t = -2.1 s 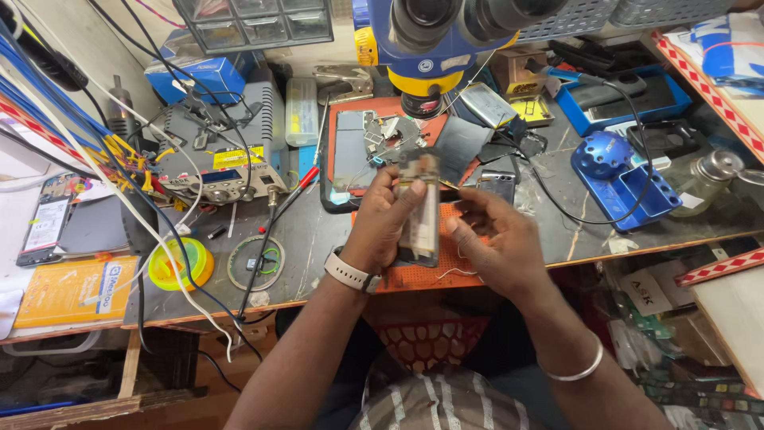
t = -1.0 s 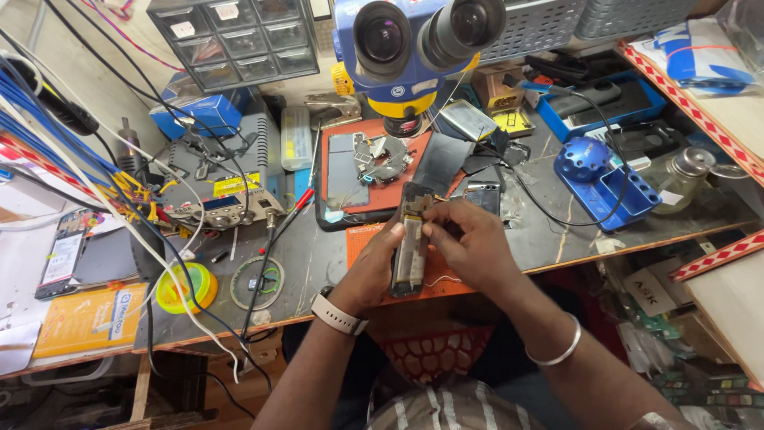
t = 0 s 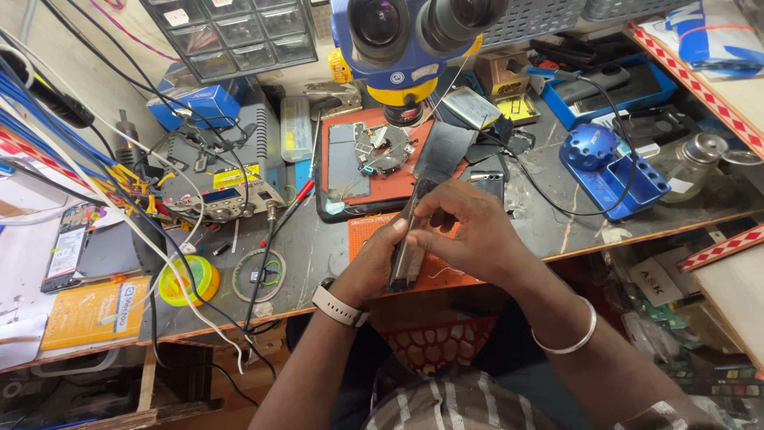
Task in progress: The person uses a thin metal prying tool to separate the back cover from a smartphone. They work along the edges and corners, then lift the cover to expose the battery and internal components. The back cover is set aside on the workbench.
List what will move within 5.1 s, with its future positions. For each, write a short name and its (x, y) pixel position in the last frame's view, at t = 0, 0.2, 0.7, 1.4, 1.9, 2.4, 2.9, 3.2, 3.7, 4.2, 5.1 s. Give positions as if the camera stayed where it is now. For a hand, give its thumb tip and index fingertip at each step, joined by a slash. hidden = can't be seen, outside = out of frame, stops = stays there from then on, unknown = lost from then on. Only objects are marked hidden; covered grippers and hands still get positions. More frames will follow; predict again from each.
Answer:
opened smartphone chassis: (409, 235) (411, 237) (405, 236) (410, 245) (412, 248) (409, 239) (407, 239) (408, 239) (411, 249) (413, 253) (411, 245)
left hand: (402, 213)/(433, 224) (402, 221)/(434, 217) (405, 211)/(435, 226) (411, 210)/(429, 240) (415, 216)/(431, 241) (408, 213)/(432, 232) (407, 213)/(424, 241) (412, 212)/(427, 239) (417, 218)/(426, 251) (420, 223)/(435, 243) (413, 215)/(439, 233)
right hand: (409, 240)/(422, 215) (410, 258)/(427, 220) (408, 277)/(418, 224) (428, 268)/(422, 221) (429, 270)/(429, 226) (425, 270)/(431, 243) (422, 267)/(427, 213) (423, 265)/(426, 217) (426, 271)/(431, 221) (428, 269)/(434, 225) (423, 268)/(422, 233)

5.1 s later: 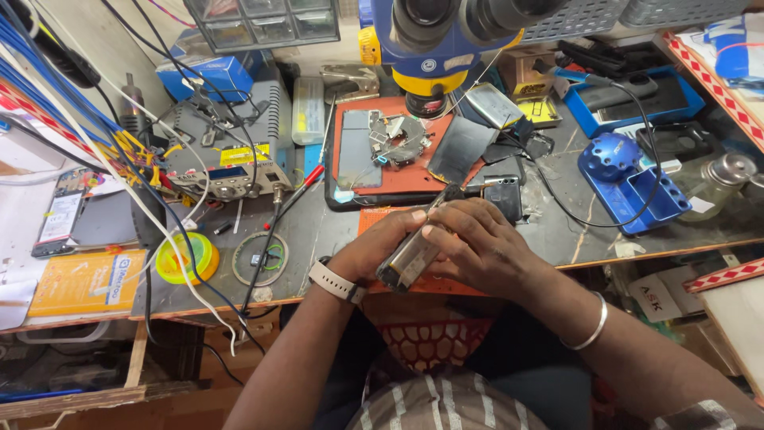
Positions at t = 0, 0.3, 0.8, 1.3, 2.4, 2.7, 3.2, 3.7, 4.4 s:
opened smartphone chassis: (417, 241) (419, 241) (416, 248) (414, 246) (396, 209) (400, 211) (409, 213) (421, 227) (425, 230)
silver phone battery with yellow edges: (414, 254) (417, 255) (416, 256) (414, 254) (533, 190) (563, 174) (570, 198) stops
left hand: (421, 211)/(445, 231) (427, 212)/(449, 234) (435, 258)/(444, 236) (433, 265)/(443, 234) (374, 177)/(421, 185) (378, 180)/(423, 186) (388, 184)/(431, 187) (409, 209)/(435, 204) (415, 218)/(444, 205)
right hand: (427, 265)/(431, 231) (426, 270)/(431, 227) (427, 270)/(427, 220) (425, 270)/(430, 221) (532, 204)/(543, 198) (556, 188)/(569, 163) (495, 213)/(506, 202) (434, 207)/(440, 198) (436, 215)/(449, 209)

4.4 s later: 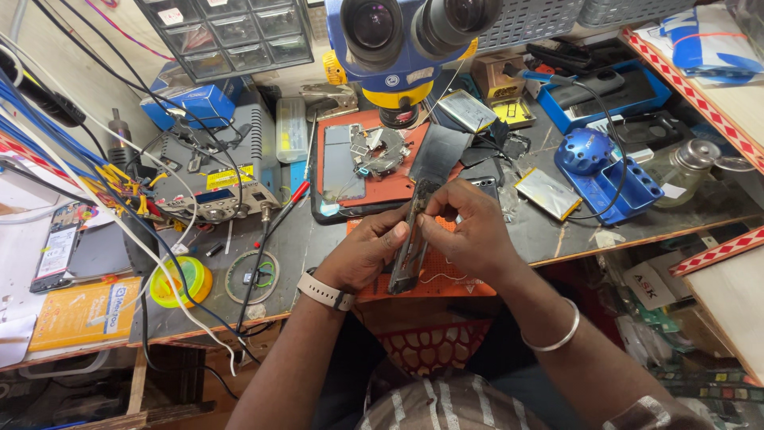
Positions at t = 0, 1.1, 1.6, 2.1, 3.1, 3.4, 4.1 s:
opened smartphone chassis: (413, 236) (403, 224) (406, 226) (405, 227) (409, 227) (408, 228) (415, 228)
left hand: (401, 225)/(430, 211) (401, 234)/(416, 197) (405, 237)/(416, 200) (407, 236)/(417, 202) (406, 237)/(417, 201) (408, 237)/(418, 203) (411, 227)/(414, 190)
right hand: (422, 221)/(434, 214) (458, 230)/(461, 218) (428, 209)/(433, 198) (427, 207)/(433, 201) (429, 218)/(428, 202) (425, 230)/(425, 210) (456, 211)/(460, 190)

